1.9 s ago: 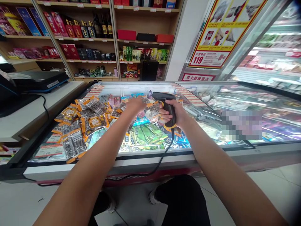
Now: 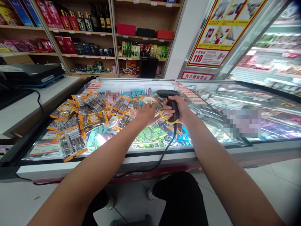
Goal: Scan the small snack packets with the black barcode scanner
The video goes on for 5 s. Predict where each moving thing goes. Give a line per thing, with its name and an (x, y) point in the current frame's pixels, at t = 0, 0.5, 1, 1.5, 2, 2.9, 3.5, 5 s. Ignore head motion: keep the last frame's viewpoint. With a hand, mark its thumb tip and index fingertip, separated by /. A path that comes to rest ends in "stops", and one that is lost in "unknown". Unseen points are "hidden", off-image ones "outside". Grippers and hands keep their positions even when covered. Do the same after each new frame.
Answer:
black barcode scanner: (172, 104) (170, 107) (169, 109) (184, 96) (188, 95) (185, 96) (179, 98) (173, 103)
small orange-edged snack packet: (158, 105) (152, 106) (147, 100) (134, 105) hidden hidden hidden hidden
small orange-edged snack packet: hidden hidden hidden hidden (164, 116) (157, 107) (160, 108) hidden
left hand: (160, 115)/(156, 106) (152, 109)/(151, 99) (149, 104)/(149, 91) (133, 106)/(134, 103) (162, 118)/(160, 111) (155, 111)/(152, 105) (161, 105)/(162, 101) (129, 100)/(127, 95)
right hand: (168, 98)/(167, 102) (166, 101)/(165, 105) (164, 106)/(164, 112) (186, 89)/(182, 92) (190, 89)/(186, 91) (186, 88)/(183, 92) (179, 90)/(177, 95) (171, 97)/(168, 101)

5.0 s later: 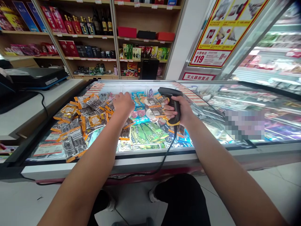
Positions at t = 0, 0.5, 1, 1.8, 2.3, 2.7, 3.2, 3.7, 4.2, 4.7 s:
black barcode scanner: (174, 104) (173, 104) (173, 105) (172, 108) (173, 106) (172, 106) (170, 107) (168, 108) (169, 107) (171, 108)
small orange-edged snack packet: (157, 111) (157, 111) (152, 109) (145, 97) (140, 93) hidden hidden hidden hidden hidden
small orange-edged snack packet: hidden hidden hidden hidden (150, 108) (150, 108) (151, 109) (154, 114) (149, 103) (147, 99)
left hand: (130, 101)/(128, 96) (161, 112)/(151, 110) (152, 118)/(152, 112) (144, 109)/(145, 104) (140, 103)/(140, 101) (122, 100)/(118, 96) (149, 111)/(150, 106) (155, 112)/(151, 109) (150, 105)/(146, 101) (148, 103)/(144, 99)
right hand: (171, 98)/(169, 103) (170, 98)/(168, 102) (170, 99)/(167, 103) (170, 105)/(168, 110) (171, 102)/(168, 107) (169, 101)/(166, 105) (165, 103)/(165, 106) (163, 104)/(164, 108) (165, 104)/(165, 108) (166, 104)/(167, 109)

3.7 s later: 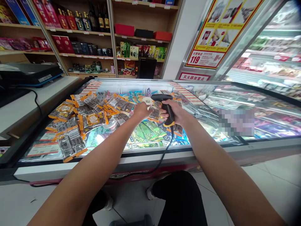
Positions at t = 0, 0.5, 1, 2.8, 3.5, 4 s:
black barcode scanner: (167, 107) (168, 106) (170, 107) (182, 92) (175, 101) hidden
small orange-edged snack packet: (153, 112) (148, 102) (146, 98) hidden hidden hidden
small orange-edged snack packet: hidden hidden hidden hidden (165, 114) (153, 109)
left hand: (154, 110)/(149, 108) (149, 104)/(145, 100) (147, 102)/(143, 98) (167, 125)/(170, 113) (176, 133)/(169, 113) (165, 119)/(162, 110)
right hand: (162, 103)/(163, 107) (164, 103)/(164, 107) (166, 102)/(166, 108) (179, 86)/(175, 89) (169, 95)/(170, 100) unknown

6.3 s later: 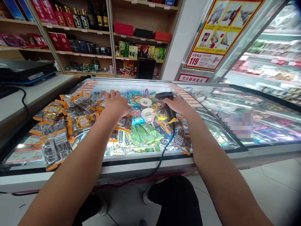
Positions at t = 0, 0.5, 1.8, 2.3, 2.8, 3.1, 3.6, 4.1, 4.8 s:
black barcode scanner: (168, 105) (166, 107) hidden (166, 100) (164, 107) (172, 99) (172, 103) (165, 104) (167, 106)
small orange-edged snack packet: hidden hidden (154, 103) (141, 97) (139, 98) (140, 101) (126, 113) (126, 113) hidden
small orange-edged snack packet: hidden hidden hidden hidden hidden hidden (157, 115) (155, 113) (129, 87)
left hand: (130, 106)/(122, 103) (114, 108)/(115, 101) (157, 107)/(156, 105) (137, 99)/(142, 95) (136, 100)/(140, 97) (135, 100)/(137, 98) (152, 117)/(149, 111) (157, 117)/(153, 109) (134, 92)/(132, 88)

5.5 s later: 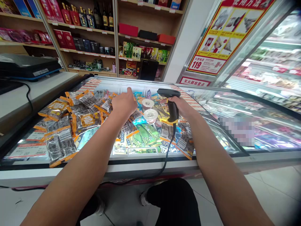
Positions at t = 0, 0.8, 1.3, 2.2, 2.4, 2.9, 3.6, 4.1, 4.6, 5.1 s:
black barcode scanner: (171, 104) (164, 110) (172, 105) (178, 101) (173, 109) (169, 103) (175, 107) (177, 100) (176, 100) (177, 106)
small orange-edged snack packet: hidden (153, 110) (148, 101) (139, 116) hidden hidden hidden hidden hidden hidden
small orange-edged snack packet: hidden hidden hidden hidden hidden (157, 108) (146, 98) hidden hidden hidden
small orange-edged snack packet: hidden hidden hidden hidden hidden (167, 132) (167, 132) (167, 132) (167, 132) (150, 102)
left hand: (133, 102)/(129, 93) (153, 114)/(149, 110) (148, 103)/(148, 99) (133, 103)/(134, 100) (145, 109)/(146, 107) (155, 112)/(151, 103) (142, 102)/(145, 98) (129, 103)/(130, 100) (170, 132)/(162, 123) (150, 101)/(145, 95)
right hand: (167, 99)/(165, 103) (158, 104)/(154, 107) (167, 99)/(165, 106) (173, 97)/(174, 102) (168, 105)/(170, 107) (165, 97)/(163, 100) (168, 102)/(169, 110) (174, 92)/(172, 97) (171, 92)/(171, 97) (171, 99)/(170, 106)

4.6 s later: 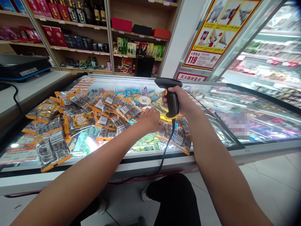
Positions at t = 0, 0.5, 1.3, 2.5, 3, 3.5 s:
black barcode scanner: (171, 96) (172, 102) (182, 87) (185, 118) (162, 103) hidden
small orange-edged snack packet: (164, 130) (145, 99) hidden hidden hidden hidden
small orange-edged snack packet: hidden hidden (182, 142) (164, 123) (147, 111) (147, 105)
left hand: (167, 129)/(158, 120) (145, 98)/(140, 92) (149, 108)/(150, 105) (164, 123)/(156, 119) (144, 111)/(136, 106) (144, 103)/(143, 101)
right hand: (166, 87)/(166, 93) (166, 94)/(166, 102) (183, 73)/(176, 85) (186, 110)/(178, 115) (159, 96)/(156, 103) unknown

